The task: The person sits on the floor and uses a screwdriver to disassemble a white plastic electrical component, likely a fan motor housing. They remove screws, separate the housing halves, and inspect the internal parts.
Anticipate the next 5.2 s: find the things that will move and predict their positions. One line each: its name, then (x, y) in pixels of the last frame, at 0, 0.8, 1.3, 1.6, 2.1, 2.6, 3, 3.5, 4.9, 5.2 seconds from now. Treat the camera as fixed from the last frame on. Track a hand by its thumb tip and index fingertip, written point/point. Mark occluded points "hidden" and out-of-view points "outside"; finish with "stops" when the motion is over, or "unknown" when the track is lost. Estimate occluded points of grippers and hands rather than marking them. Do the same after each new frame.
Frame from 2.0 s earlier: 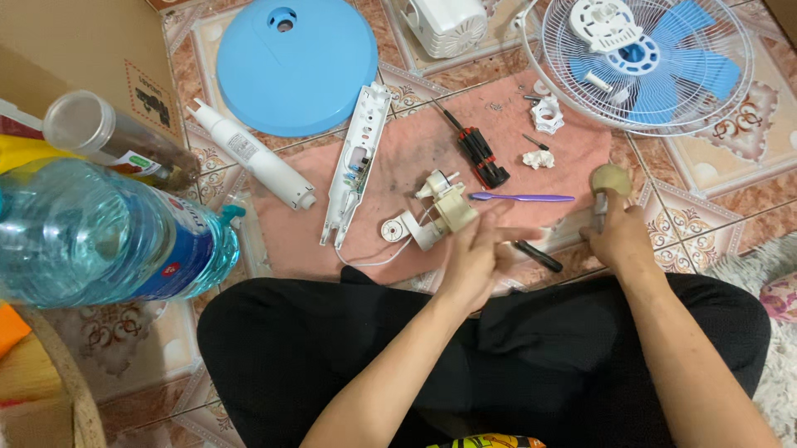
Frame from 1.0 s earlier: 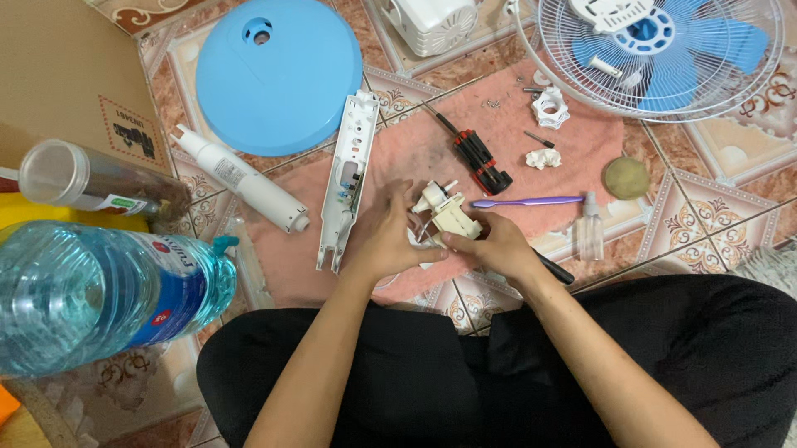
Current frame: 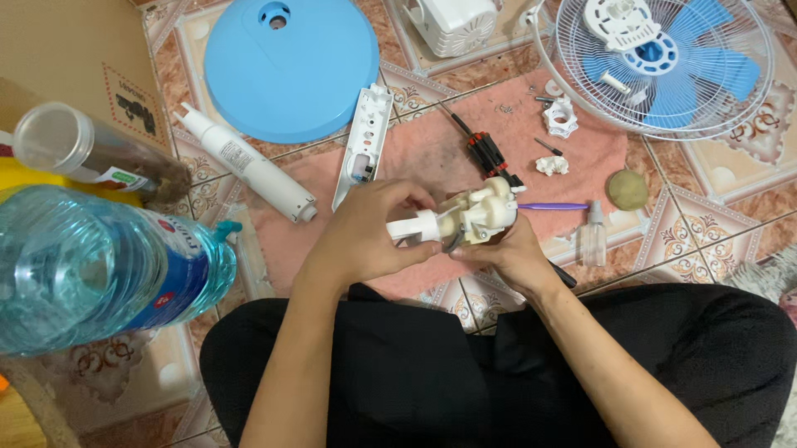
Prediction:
white plastic fan motor assembly: (473, 215) (473, 203) (458, 222) (456, 229) (462, 239) (456, 216) (456, 211) (470, 214) (477, 212) (472, 205)
black-handled screwdriver: (563, 275) (563, 275) (563, 275) (563, 275) (563, 275) (563, 275) (540, 259) (563, 226) (532, 193) (522, 195)
left hand: (438, 255)/(435, 210) (380, 203)/(383, 158) (433, 267)/(432, 189) (448, 269)/(454, 199) (454, 272)/(463, 213) (455, 247)/(446, 192) (458, 250)/(459, 175) (484, 238)/(482, 178) (491, 234)/(477, 173) (484, 230)/(468, 172)
right hand: (442, 255)/(456, 211) (460, 242)/(469, 210) (442, 261)/(454, 213) (437, 266)/(454, 206) (438, 271)/(455, 207) (458, 260)/(475, 208) (542, 273)/(546, 256) (556, 226)/(567, 216) (513, 187)/(542, 195) (520, 187)/(542, 190)

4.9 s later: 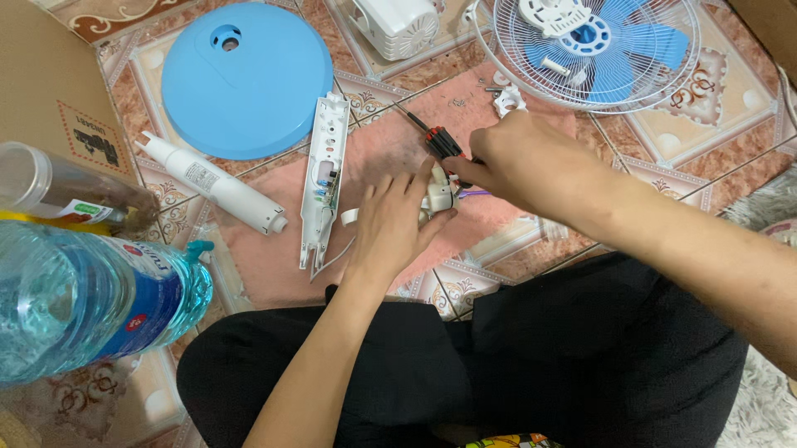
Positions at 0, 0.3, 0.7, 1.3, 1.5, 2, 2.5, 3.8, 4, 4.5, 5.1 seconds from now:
white plastic fan motor assembly: (433, 195) (428, 190) (432, 191) (433, 191) (434, 195) (434, 194) (431, 193) (431, 193) (434, 201) (440, 210) (439, 210)
black-handled screwdriver: (471, 165) (462, 169) hidden hidden hidden (463, 179) (474, 173) (481, 168) (492, 145) (453, 164) (449, 167)
left hand: (451, 216)/(430, 160) (445, 212)/(422, 160) (447, 212)/(427, 163) (446, 213)/(427, 162) (449, 217)/(432, 165) (448, 214)/(430, 161) (447, 213)/(428, 161) (448, 220)/(419, 185) (452, 225)/(420, 175) (458, 237)/(426, 185) (454, 234)/(426, 190)
right hand: (459, 166)/(489, 170) (466, 165)/(487, 166) (504, 180)/(483, 185) (462, 181)/(466, 178) (467, 189)/(475, 194) (480, 174)/(477, 183) (475, 179)/(475, 175) (480, 187)/(481, 176) (482, 165)/(484, 152) (452, 182)/(449, 177) (449, 178)/(450, 175)

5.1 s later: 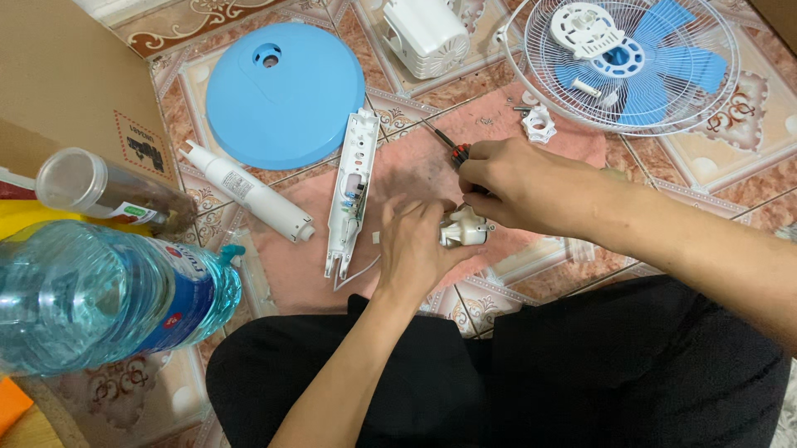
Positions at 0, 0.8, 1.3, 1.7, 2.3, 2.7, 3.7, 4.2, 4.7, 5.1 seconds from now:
black-handled screwdriver: (477, 190) (474, 194) (474, 197) (477, 198) (479, 193) hidden hidden (461, 190) stops
right hand: (476, 199)/(476, 195) (477, 196)/(487, 202) (481, 197)/(488, 202) (481, 200)/(496, 207) (477, 190)/(494, 203) (465, 199)/(485, 205) (471, 215)/(468, 203) (465, 194)/(459, 192) (468, 185)/(454, 193) (470, 196)/(458, 196)

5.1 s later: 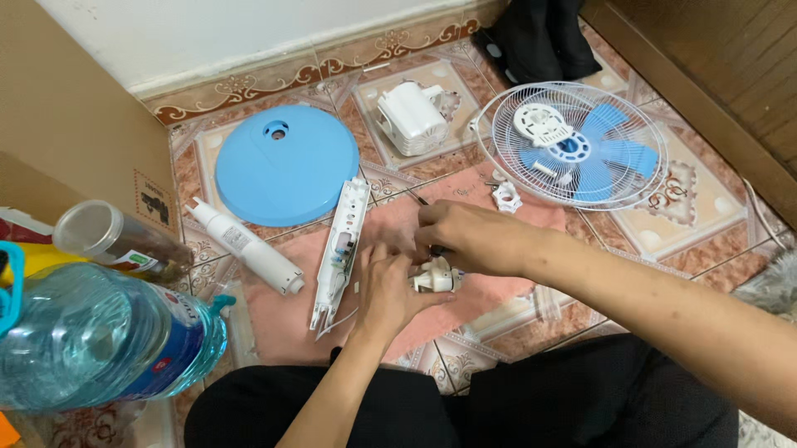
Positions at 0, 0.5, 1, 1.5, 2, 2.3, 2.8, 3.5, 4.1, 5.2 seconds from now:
black-handled screwdriver: (437, 248) (440, 245) (461, 280) (447, 283) hidden hidden hidden hidden hidden hidden
left hand: (447, 300)/(423, 265) (450, 295)/(423, 260) (446, 311)/(431, 249) (444, 305)/(426, 244) (442, 301)/(421, 242) (447, 301)/(417, 241) (451, 303)/(426, 247) (451, 289)/(419, 240) (451, 295)/(419, 266) (456, 291)/(418, 270)
right hand: (443, 255)/(433, 254) (437, 254)/(434, 250) (462, 295)/(464, 290) (447, 293)/(451, 288) (437, 290)/(456, 284) (443, 288)/(451, 288) (460, 278)/(464, 282) (439, 272)/(456, 277) (440, 264)/(442, 272) (438, 269)/(438, 262)

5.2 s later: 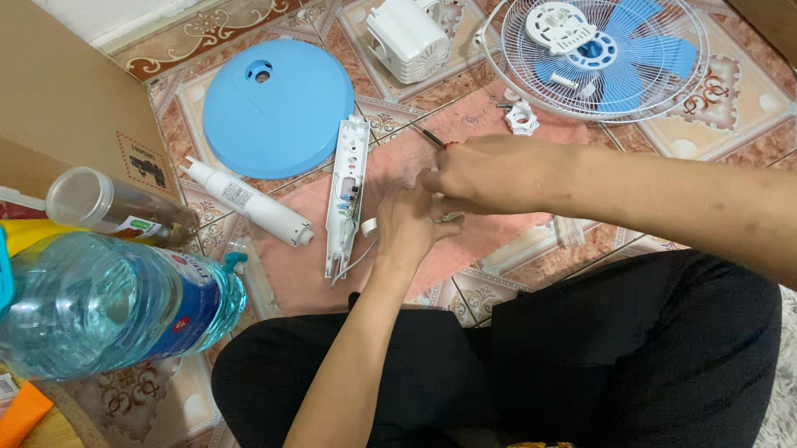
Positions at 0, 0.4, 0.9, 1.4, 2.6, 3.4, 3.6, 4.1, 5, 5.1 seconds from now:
black-handled screwdriver: hidden (463, 179) (514, 226) (499, 238) (512, 235) (513, 165) (500, 168) (489, 168) (472, 169) (473, 167)
left hand: (472, 226)/(429, 208) (467, 228)/(430, 188) (457, 223)/(430, 188) (451, 239)/(437, 196) (422, 239)/(451, 195) (435, 244)/(453, 191) (438, 244)/(457, 189) (439, 243)/(454, 182) (442, 240)/(452, 191) (442, 240)/(453, 192)
right hand: (451, 203)/(450, 195) (470, 193)/(467, 189) (511, 233)/(505, 219) (468, 256)/(471, 192) (460, 242)/(468, 209) (505, 186)/(505, 177) (488, 191)/(494, 180) (479, 190)/(493, 181) (453, 197)/(466, 183) (489, 186)/(475, 183)

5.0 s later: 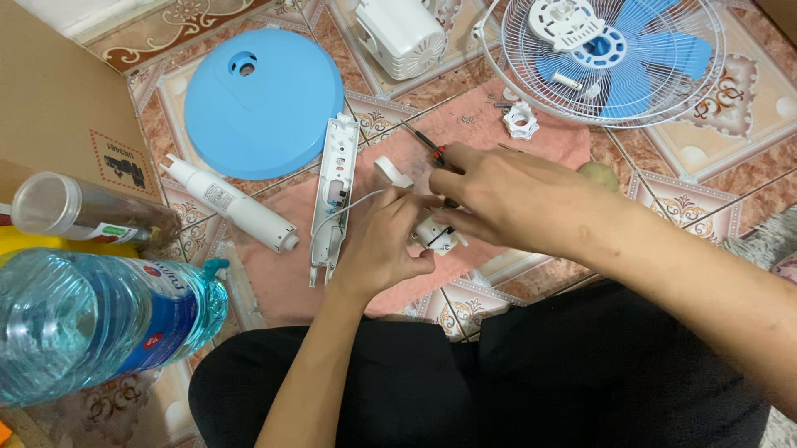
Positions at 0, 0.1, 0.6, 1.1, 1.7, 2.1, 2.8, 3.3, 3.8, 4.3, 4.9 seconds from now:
white plastic fan motor assembly: (431, 230) (433, 227) (432, 222) (427, 216) (410, 207) (413, 207) (423, 212) (419, 202) (399, 193) (400, 191) (438, 217)
black-handled screwdriver: (451, 202) (452, 201) (458, 196) (505, 251) (535, 265) (535, 265) (535, 265) (535, 265) (535, 265) hidden hidden
left hand: (429, 256)/(440, 205) (428, 256)/(441, 206) (428, 252)/(437, 206) (422, 244)/(430, 194) (416, 231)/(401, 175) (413, 226)/(394, 176) (421, 222)/(407, 179) (413, 198)/(408, 180) (382, 190)/(388, 181) (390, 200)/(393, 187) (438, 236)/(427, 191)
right hand: (438, 217)/(453, 201) (478, 204)/(463, 200) (459, 198)/(454, 192) (504, 264)/(505, 255) (402, 231)/(419, 187) (410, 250)/(428, 197) (423, 253)/(446, 213) (414, 242)/(464, 216) (401, 229)/(443, 207) (395, 234)/(437, 201) (437, 256)/(456, 208)

